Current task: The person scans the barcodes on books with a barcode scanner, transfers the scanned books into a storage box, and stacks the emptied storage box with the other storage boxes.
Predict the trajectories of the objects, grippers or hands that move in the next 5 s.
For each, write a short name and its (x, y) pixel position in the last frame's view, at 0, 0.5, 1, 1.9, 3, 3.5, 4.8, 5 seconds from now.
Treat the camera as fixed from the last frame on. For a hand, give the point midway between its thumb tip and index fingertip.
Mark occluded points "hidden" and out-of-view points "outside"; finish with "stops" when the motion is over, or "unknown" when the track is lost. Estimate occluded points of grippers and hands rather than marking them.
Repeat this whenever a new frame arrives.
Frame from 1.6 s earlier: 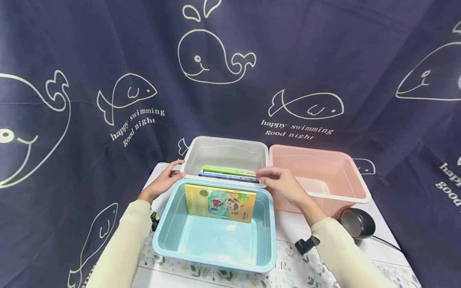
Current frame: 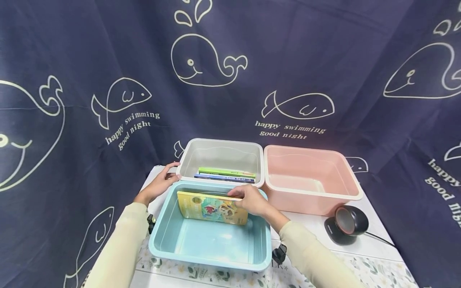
yellow picture book: (212, 208) (219, 209) (235, 185) (331, 233) hidden (336, 216) (241, 142) (235, 141)
right hand: (234, 200) (237, 196) (264, 177) (376, 238) unknown

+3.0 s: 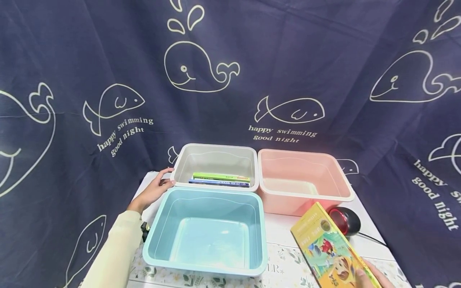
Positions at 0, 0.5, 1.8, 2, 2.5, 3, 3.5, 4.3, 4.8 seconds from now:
yellow picture book: hidden (327, 217) (232, 146) (227, 144) (221, 148) (216, 162) (219, 165) (217, 170) (221, 175)
left hand: (178, 175) (178, 176) (178, 176) (178, 176) (178, 176) (178, 175) (178, 175) (177, 175) (171, 183)

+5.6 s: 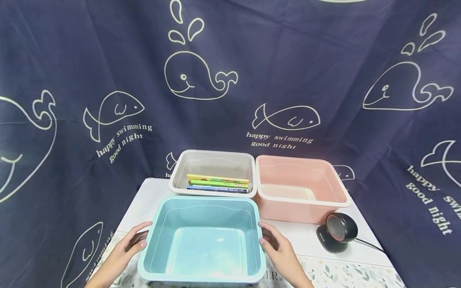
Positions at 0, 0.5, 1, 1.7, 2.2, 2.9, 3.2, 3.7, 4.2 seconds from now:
light blue plastic storage box: (204, 239) (204, 240) (224, 240) (289, 206) (310, 183) (314, 167) (313, 165) (312, 164) (308, 168)
left hand: (152, 232) (152, 233) (168, 229) (219, 188) (250, 159) (265, 142) (266, 140) (265, 142) (266, 153)
right hand: (263, 230) (265, 232) (288, 231) (362, 195) (370, 166) (370, 149) (367, 146) (363, 148) (357, 159)

